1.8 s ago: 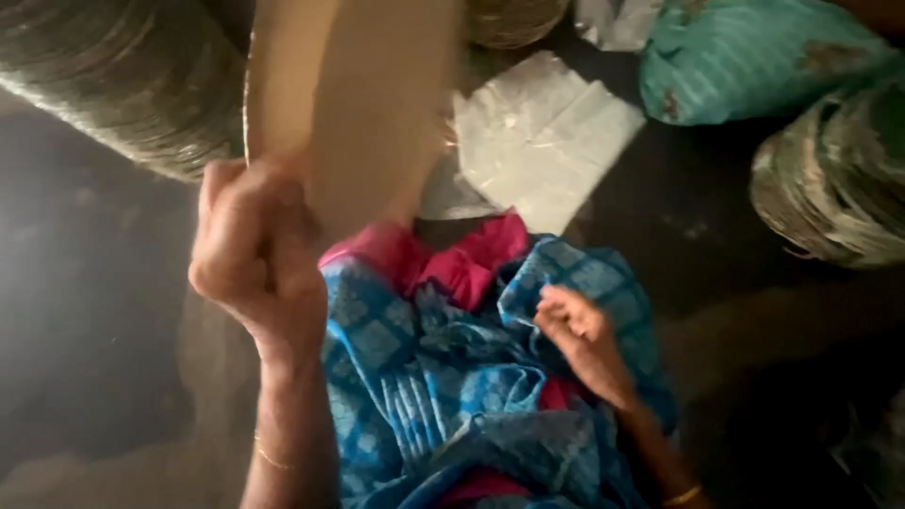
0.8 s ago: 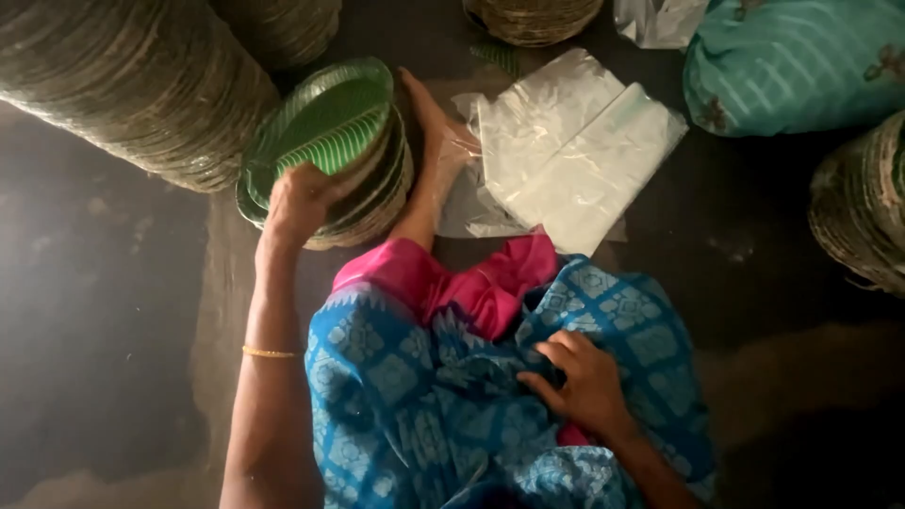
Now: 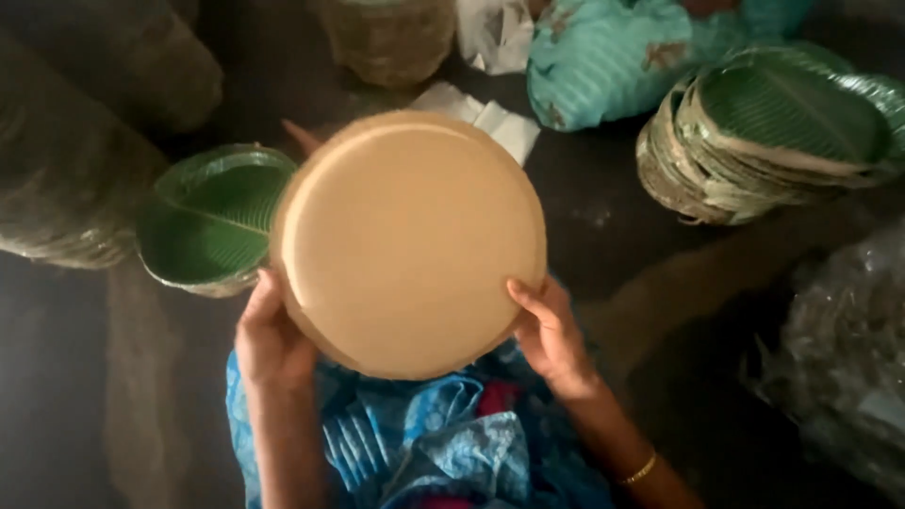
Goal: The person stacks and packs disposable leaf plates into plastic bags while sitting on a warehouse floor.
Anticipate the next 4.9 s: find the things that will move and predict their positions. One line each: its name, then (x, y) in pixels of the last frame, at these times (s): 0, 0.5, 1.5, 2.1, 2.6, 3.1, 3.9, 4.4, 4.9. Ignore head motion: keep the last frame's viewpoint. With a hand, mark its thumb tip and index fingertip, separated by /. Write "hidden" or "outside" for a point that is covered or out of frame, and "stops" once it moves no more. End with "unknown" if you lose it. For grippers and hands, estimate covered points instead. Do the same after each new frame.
stack of green leaf plates: (410, 243) (652, 219) (649, 345) (652, 395) (604, 297) (565, 318) (512, 304) (517, 302) (518, 293)
bent green leaf plate: (792, 110) (792, 110) (792, 110) (766, 130) (560, 171) (489, 288) (694, 185) stops
left hand: (263, 270)/(285, 248) (265, 291)/(270, 267) (574, 240)/(594, 216) (700, 198)/(718, 189) (548, 243)/(556, 239) (535, 366)/(526, 354) (583, 331)/(550, 261) (588, 336)/(568, 266) (587, 318)/(551, 258)
right hand: (518, 281)/(508, 258) (731, 292)/(719, 264) (715, 416)/(712, 391) (687, 470)/(708, 450) (667, 357)/(674, 315) (587, 343)/(601, 286) (607, 329)/(624, 311) (610, 281)/(625, 284) (601, 280)/(626, 278)

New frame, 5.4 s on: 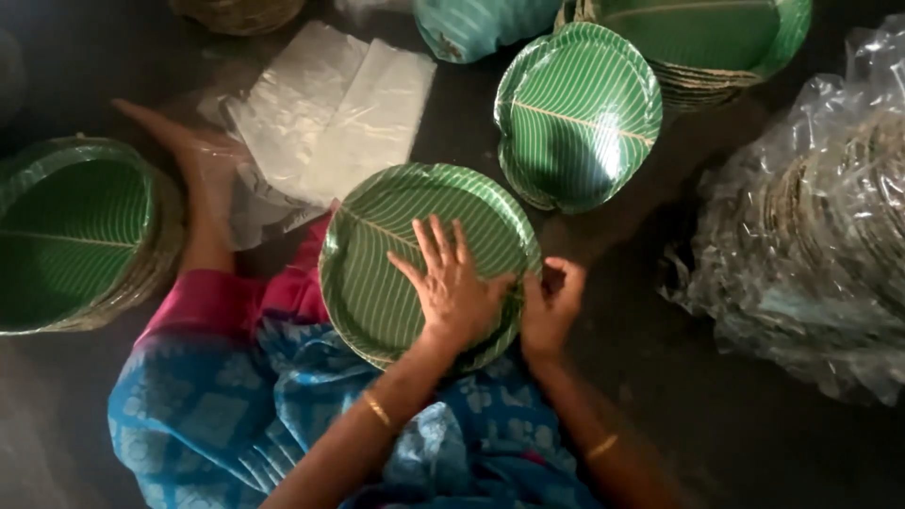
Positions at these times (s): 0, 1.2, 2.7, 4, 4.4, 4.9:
stack of green leaf plates: (430, 269) (423, 277) (408, 297) (461, 253) (398, 271) (412, 273)
green leaf plate: (64, 233) (64, 233) (64, 233) (64, 233) (61, 253) (376, 286)
left hand: (508, 268)/(448, 218) (509, 275)/(457, 219) (344, 208)/(326, 213) (284, 212)/(262, 211) (144, 284)/(143, 272) (294, 289)/(287, 292)
right hand: (531, 275)/(549, 263) (525, 262)/(529, 271) (492, 280)/(475, 253) (529, 271)/(522, 244) (455, 294)/(449, 277) (516, 317)/(524, 288)

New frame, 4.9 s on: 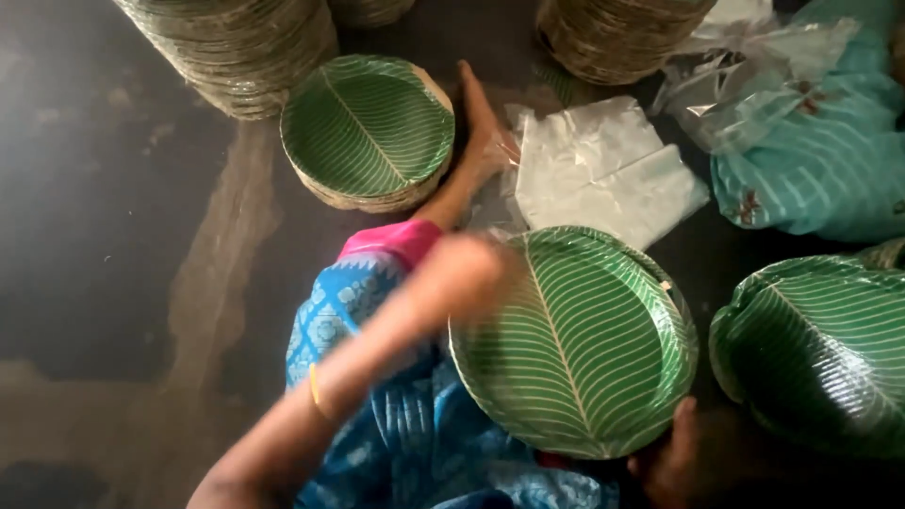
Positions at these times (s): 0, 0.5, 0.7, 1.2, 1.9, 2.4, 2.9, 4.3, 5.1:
stack of green leaf plates: (577, 346) (563, 353) (584, 370) (569, 355) (572, 349) (585, 363) (548, 321) (513, 331) (528, 336)
green leaf plate with brown edge patch: (368, 127) (362, 137) (525, 237) (569, 351) (573, 347) (586, 361) (552, 322) hidden hidden
green leaf plate with brown edge patch: hidden hidden (372, 144) (362, 143) (349, 142) (191, 287) stops
green leaf plate: hidden hidden hidden hidden hidden (377, 163) (393, 138) hidden hidden
left hand: (497, 286)/(489, 282) (396, 181)/(397, 173) (522, 356)/(531, 323) (355, 220)/(349, 215) (345, 200)/(348, 202) (382, 241)/(359, 229) (374, 166)/(373, 172) (517, 413)/(512, 390) (467, 384)/(473, 360)
right hand: (647, 467)/(682, 453) (672, 439)/(661, 422) (672, 458)/(666, 439) (691, 440)/(650, 419) (684, 431)/(664, 406) (666, 461)/(653, 448) (663, 418)/(656, 401) (568, 335)/(552, 328) (541, 359)/(545, 316)

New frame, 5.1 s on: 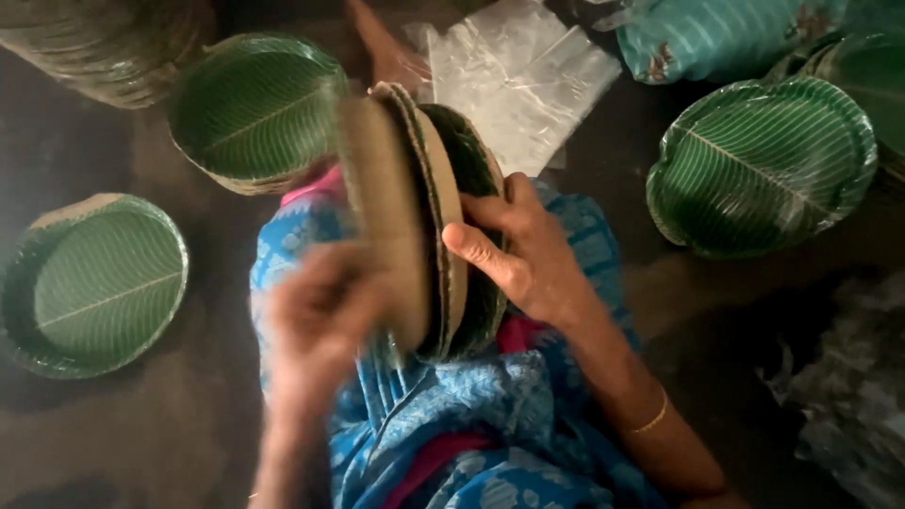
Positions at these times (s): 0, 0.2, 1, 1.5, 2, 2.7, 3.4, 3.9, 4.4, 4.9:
stack of green leaf plates: (431, 226) (419, 224) (421, 226) (420, 227) (418, 230) (419, 231) (413, 221) (425, 224) (568, 246) (553, 275)
left hand: (384, 287)/(384, 265) (452, 299)/(438, 273) (446, 311)/(445, 282) (447, 318)/(448, 285) (447, 321)/(451, 285) (423, 320)/(425, 288) (453, 304)/(415, 234) (434, 313)/(389, 207) (468, 146)/(452, 133) (490, 240)/(489, 238)
right hand: (445, 242)/(450, 206) (459, 227)/(460, 213) (456, 237)/(460, 215) (459, 237)/(466, 212) (460, 239)/(466, 217) (464, 323)/(454, 214) (445, 298)/(460, 192) (480, 236)/(468, 169) (665, 283)/(672, 236) (639, 284)/(652, 236)

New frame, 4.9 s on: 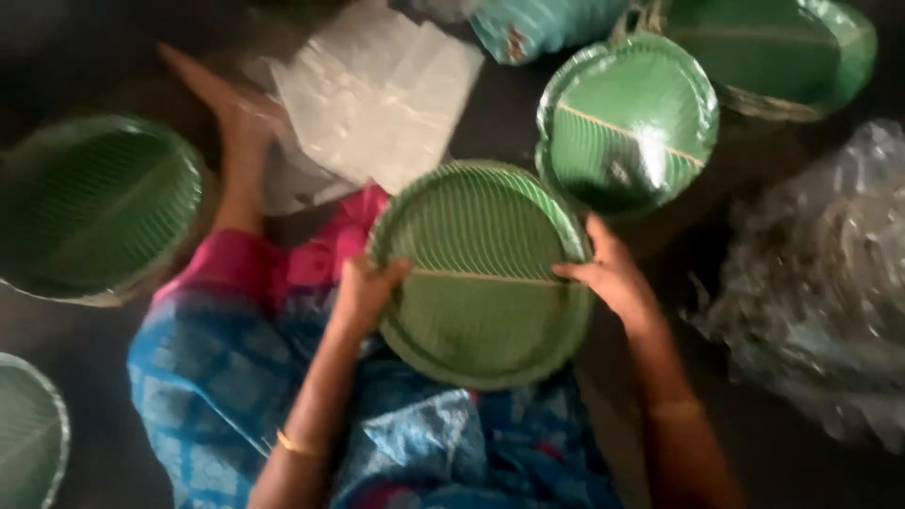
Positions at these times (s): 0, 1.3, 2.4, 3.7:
stack of green leaf plates: (481, 274) (507, 274) stops
clear plastic bag: (290, 170) (290, 170) (182, 140) (484, 273)
left hand: (404, 263)/(404, 261) (362, 209)/(350, 206) (44, 80)/(60, 59) (340, 270)/(355, 273)
right hand: (552, 265)/(552, 215) (421, 299)/(435, 227) (460, 258)/(467, 195) (583, 267)/(611, 188)

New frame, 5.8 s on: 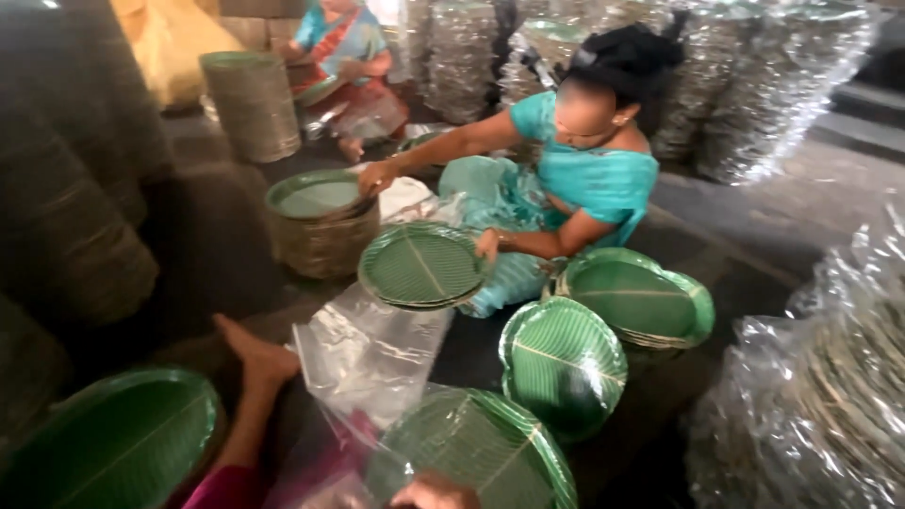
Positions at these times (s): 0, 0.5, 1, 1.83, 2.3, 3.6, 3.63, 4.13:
stack of green leaf plates: (474, 455) (474, 455) (474, 455) (474, 455) (474, 455) (462, 492) (464, 492) (461, 500)
clear plastic bag: hidden (379, 488) outside (428, 465) (420, 422) (469, 371) (467, 371) (454, 427)

